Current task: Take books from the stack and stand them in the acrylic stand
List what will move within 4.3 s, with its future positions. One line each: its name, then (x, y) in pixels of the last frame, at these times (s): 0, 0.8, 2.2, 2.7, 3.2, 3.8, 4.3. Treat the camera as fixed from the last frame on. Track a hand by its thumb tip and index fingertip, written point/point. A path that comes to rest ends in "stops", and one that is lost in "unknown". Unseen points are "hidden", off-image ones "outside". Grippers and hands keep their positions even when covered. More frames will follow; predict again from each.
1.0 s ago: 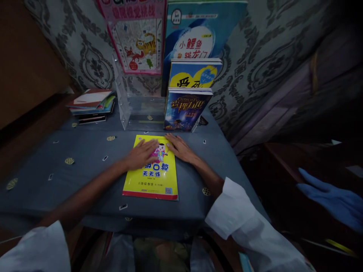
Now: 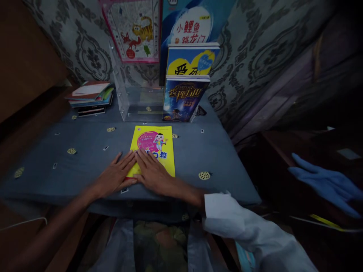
yellow workbook with cartoon child: (151, 152) (152, 152) (137, 144) (136, 139) (136, 138) (139, 136) (139, 135)
left hand: (137, 181)/(140, 157) (167, 164)/(172, 151) (158, 138)/(160, 132) (161, 153)/(163, 137) (159, 154)/(163, 141) (162, 150)/(164, 148) (162, 148)/(165, 150)

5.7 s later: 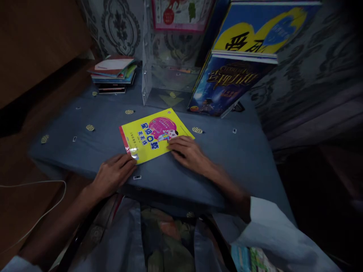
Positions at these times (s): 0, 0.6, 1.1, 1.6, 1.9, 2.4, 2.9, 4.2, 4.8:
yellow workbook with cartoon child: (156, 134) (156, 136) (156, 134) (156, 135) (164, 125) (188, 141) (171, 155) (150, 144) (150, 144)
left hand: (135, 166)/(137, 164) (131, 163)/(135, 163) (127, 153)/(131, 154) (140, 120)/(134, 126) (146, 106)/(138, 114) (146, 141)/(140, 147) (138, 166)/(143, 170) (133, 116)/(136, 115) (129, 124)/(134, 120)

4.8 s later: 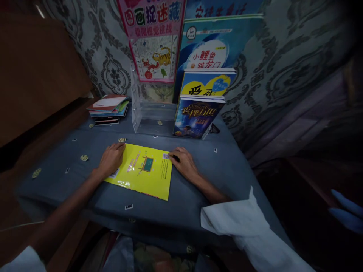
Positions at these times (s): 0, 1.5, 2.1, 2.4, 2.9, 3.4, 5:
yellow workbook with cartoon child: (142, 168) (140, 168) (140, 169) (142, 168) (142, 169) (141, 168) (152, 157)
left hand: (122, 151)/(127, 147) (168, 180)/(176, 176) (155, 179)/(159, 166) (133, 157)/(132, 146) (132, 178)/(127, 160) (164, 203)/(163, 169) unknown
right hand: (169, 156)/(166, 157) (173, 156)/(167, 151) (165, 163)/(165, 155) (166, 164)/(164, 156) (165, 164)/(164, 156) (166, 164)/(165, 155) (175, 160)/(168, 157)

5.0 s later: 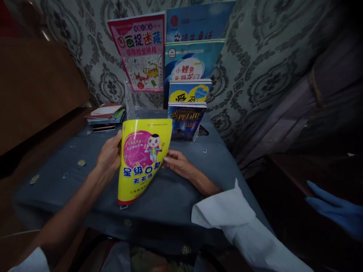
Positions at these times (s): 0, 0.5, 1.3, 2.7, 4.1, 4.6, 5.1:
yellow workbook with cartoon child: (144, 157) (142, 172) (142, 172) (142, 174) (119, 59) (123, 29) (127, 29)
right hand: (164, 159)/(159, 157) (157, 169)/(164, 174) (157, 168)/(165, 172) (160, 175)/(161, 165) (143, 50)/(140, 50) (152, 31)/(152, 30) (158, 33)/(157, 30)

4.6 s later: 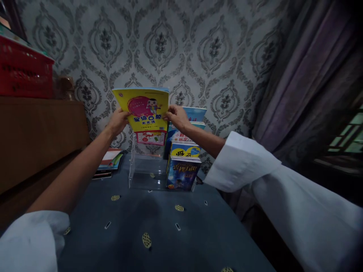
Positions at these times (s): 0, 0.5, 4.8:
yellow workbook with cartoon child: (145, 111) (148, 111) (152, 123)
left hand: (133, 114)/(132, 110) (136, 111)/(135, 105) (137, 111)/(143, 119)
right hand: (164, 114)/(164, 114) (166, 115)/(166, 113) (168, 106)/(171, 110)

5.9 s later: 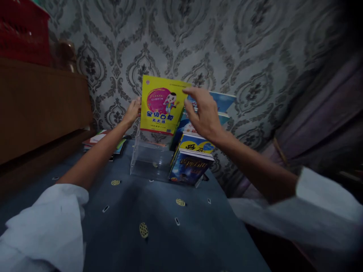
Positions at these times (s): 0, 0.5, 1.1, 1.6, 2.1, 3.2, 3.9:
red-brown book with white panel: (97, 139) (104, 139) (102, 144) (93, 191) (150, 222) (151, 218) (151, 219)
left hand: (136, 97)/(141, 105) (116, 152)/(112, 143) (108, 157)/(109, 151) (93, 218)/(107, 202) unknown
right hand: (196, 99)/(179, 103) (160, 211)/(154, 207) (162, 209)/(155, 209) (161, 211)/(154, 210) (166, 210)/(159, 207) (155, 205)/(150, 196) (166, 201)/(165, 188)

